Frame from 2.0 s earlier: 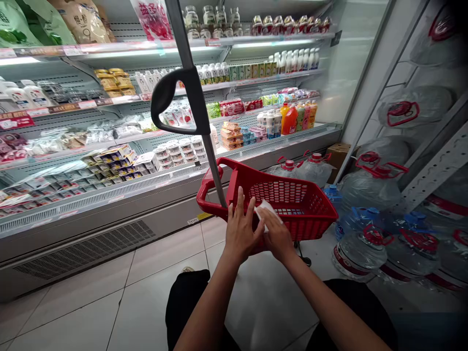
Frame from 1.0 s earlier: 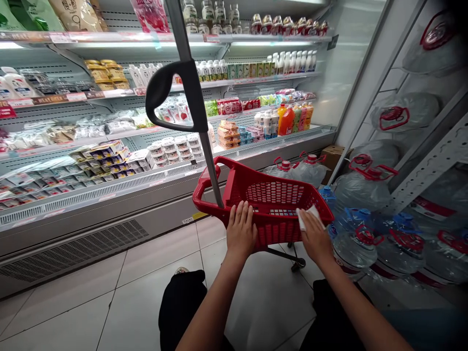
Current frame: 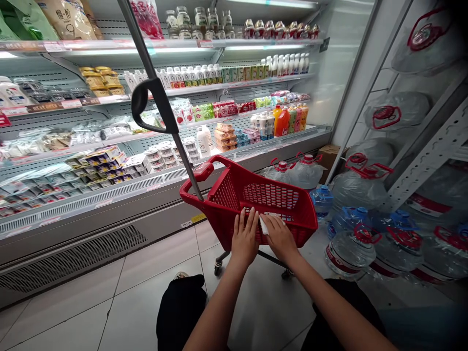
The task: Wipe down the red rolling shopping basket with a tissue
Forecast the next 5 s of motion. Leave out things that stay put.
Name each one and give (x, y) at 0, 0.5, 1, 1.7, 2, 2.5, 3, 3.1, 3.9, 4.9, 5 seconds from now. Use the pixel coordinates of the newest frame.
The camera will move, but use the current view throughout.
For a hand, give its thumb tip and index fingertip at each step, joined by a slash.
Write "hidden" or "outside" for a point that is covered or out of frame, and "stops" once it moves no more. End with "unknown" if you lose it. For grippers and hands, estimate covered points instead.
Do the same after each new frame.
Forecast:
white tissue: (268, 221) (294, 235) (302, 240) (276, 237) (274, 234) (262, 223) (254, 228) (248, 233) (272, 202) (290, 192) (300, 184)
left hand: (256, 237)/(260, 214) (252, 225)/(245, 204) (242, 227)/(242, 212) (249, 240)/(246, 224) (241, 234)/(234, 221) (251, 246)/(240, 224) (238, 241)/(228, 221) (234, 240)/(225, 221) (225, 229)/(225, 215) (253, 235)/(253, 215) (253, 234)/(253, 214)
right hand: (266, 231)/(259, 214) (295, 247)/(286, 227) (310, 252)/(288, 240) (295, 251)/(269, 238) (287, 249)/(263, 235) (270, 234)/(252, 224) (259, 236)/(243, 226) (258, 241)/(239, 231) (282, 218)/(265, 203) (303, 206)/(284, 193) (311, 198)/(294, 184)

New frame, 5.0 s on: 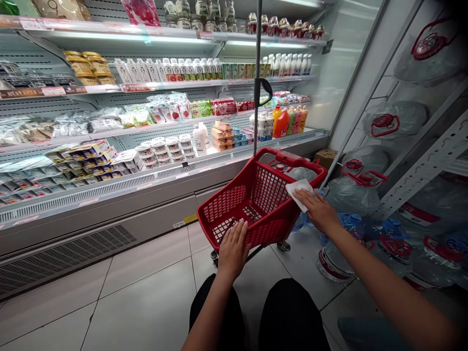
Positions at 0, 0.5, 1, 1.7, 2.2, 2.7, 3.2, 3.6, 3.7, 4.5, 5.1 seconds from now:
red rolling shopping basket: (257, 203) (257, 202) (257, 205) (255, 203) (252, 201) (244, 200) (241, 199) (241, 197) (242, 194) (247, 193) (248, 192)
white tissue: (299, 192) (297, 208) (301, 191) (299, 186) (251, 214) (256, 203) (258, 197) (247, 213) (250, 228) (256, 229) (268, 223)
left hand: (248, 243)/(249, 222) (242, 241)/(244, 221) (243, 243)/(244, 224) (233, 239)/(233, 225) (231, 237)/(229, 226) (226, 237)/(222, 223) (220, 246)/(220, 227) (235, 238)/(236, 223) (245, 240)/(243, 222) (245, 243)/(248, 221) (254, 244)/(260, 223)
right hand: (309, 207)/(292, 192) (307, 226)/(289, 208) (298, 210)/(285, 192) (298, 202)/(292, 187) (260, 229)/(247, 217) (260, 219)/(250, 207) (263, 213)/(253, 203) (251, 233)/(241, 218) (255, 247)/(243, 231) (260, 248)/(250, 229) (266, 242)/(261, 224)

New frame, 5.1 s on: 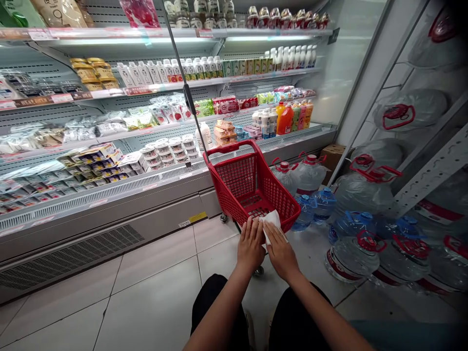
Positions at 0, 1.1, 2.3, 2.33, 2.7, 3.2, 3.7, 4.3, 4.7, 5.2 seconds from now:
red rolling shopping basket: (251, 191) (260, 202) (269, 206) (270, 206) (270, 204) (277, 202) (274, 202) (270, 202) (274, 204) (263, 199)
white tissue: (271, 222) (313, 223) (257, 210) (255, 210) (246, 207) (243, 199) (278, 216) (287, 224) (258, 218) (291, 223)
left hand: (258, 244)/(263, 223) (241, 220)/(252, 203) (246, 214)/(250, 201) (245, 214)/(249, 200) (238, 209)/(240, 196) (242, 205)/(246, 191) (242, 211)/(245, 196) (236, 216)/(245, 197) (254, 224)/(258, 203) (256, 225)/(262, 204)
right hand: (270, 242)/(265, 224) (315, 244)/(311, 225) (252, 228)/(246, 208) (252, 229)/(245, 208) (246, 225)/(238, 204) (231, 213)/(232, 193) (278, 225)/(272, 206) (290, 232)/(284, 213) (261, 223)/(258, 204) (290, 231)/(289, 211)

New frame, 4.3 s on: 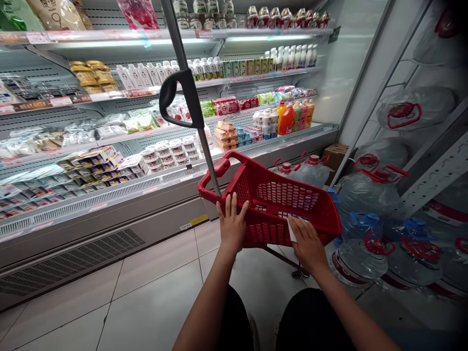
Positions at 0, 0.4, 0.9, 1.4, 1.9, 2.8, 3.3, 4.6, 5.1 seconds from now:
red rolling shopping basket: (274, 205) (278, 207) (267, 201) (259, 201) (252, 196) (245, 201) (240, 205) (247, 208) (245, 207)
white tissue: (292, 228) (262, 222) (297, 227) (305, 235) (270, 243) (281, 230) (262, 230) (295, 192) (290, 190)
left hand: (239, 219)/(248, 200) (258, 228)/(262, 207) (260, 229)/(266, 207) (255, 230)/(258, 207) (260, 226)/(256, 211) (268, 253)/(261, 229) (264, 255)/(252, 229) (238, 243)/(239, 229) (237, 240)/(238, 225)
right hand: (296, 236)/(289, 217) (265, 227)/(262, 207) (296, 235)/(294, 215) (307, 246)/(299, 224) (273, 255)/(264, 233) (292, 248)/(273, 234) (278, 248)/(256, 237) (299, 212)/(289, 195) (296, 209)/(283, 194)

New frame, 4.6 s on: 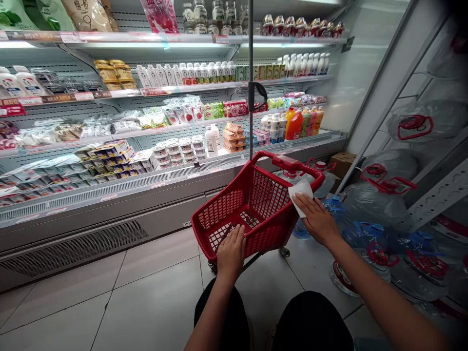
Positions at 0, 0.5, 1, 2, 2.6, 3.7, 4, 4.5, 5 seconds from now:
red rolling shopping basket: (253, 207) (251, 205) (248, 202) (249, 202) (256, 198) (264, 195) (265, 195) (269, 200) (269, 201)
white tissue: (301, 194) (295, 192) (257, 212) (271, 211) (254, 230) (273, 247) (265, 245) (254, 243) (248, 230)
left hand: (242, 239)/(244, 226) (241, 237)/(243, 222) (255, 236)/(252, 215) (228, 235)/(232, 224) (237, 241)/(241, 221) (263, 250)/(274, 234) (257, 249)/(268, 236) (266, 249)/(273, 242) (245, 241)/(254, 227)
right hand: (304, 214)/(295, 197) (300, 211)/(288, 196) (267, 235)/(252, 220) (278, 232)/(265, 214) (249, 251)/(241, 229) (274, 254)/(271, 230) (284, 244)/(275, 226) (277, 248)/(269, 230) (279, 247)/(271, 229)

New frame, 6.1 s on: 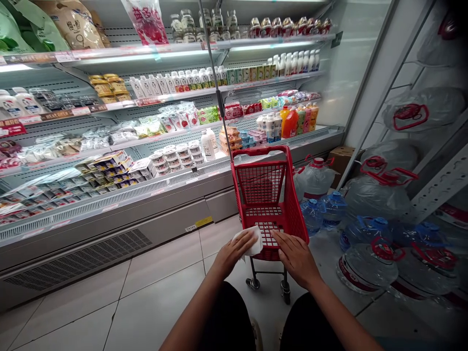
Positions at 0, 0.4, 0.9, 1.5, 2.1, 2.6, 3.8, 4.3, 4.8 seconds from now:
red rolling shopping basket: (268, 203) (265, 203) (261, 201) (261, 202) (264, 200) (263, 199) (259, 212) (258, 215) (258, 210)
white tissue: (250, 240) (248, 242) (258, 237) (268, 230) (296, 261) (285, 241) (240, 217) (210, 210) (243, 217)
left hand: (241, 248)/(258, 238) (243, 251)/(257, 239) (254, 247)/(265, 232) (256, 233)/(265, 222) (288, 271)/(305, 259) (280, 256)/(293, 246) (239, 229)/(247, 214) (207, 223)/(217, 207) (241, 228)/(249, 213)
right hand: (281, 250)/(271, 232) (279, 251)/(270, 247) (289, 236)/(279, 233) (285, 235)/(277, 219) (294, 235)/(285, 219) (296, 237)/(288, 220) (286, 225)/(290, 209) (271, 227)/(271, 210) (279, 239)/(279, 217)

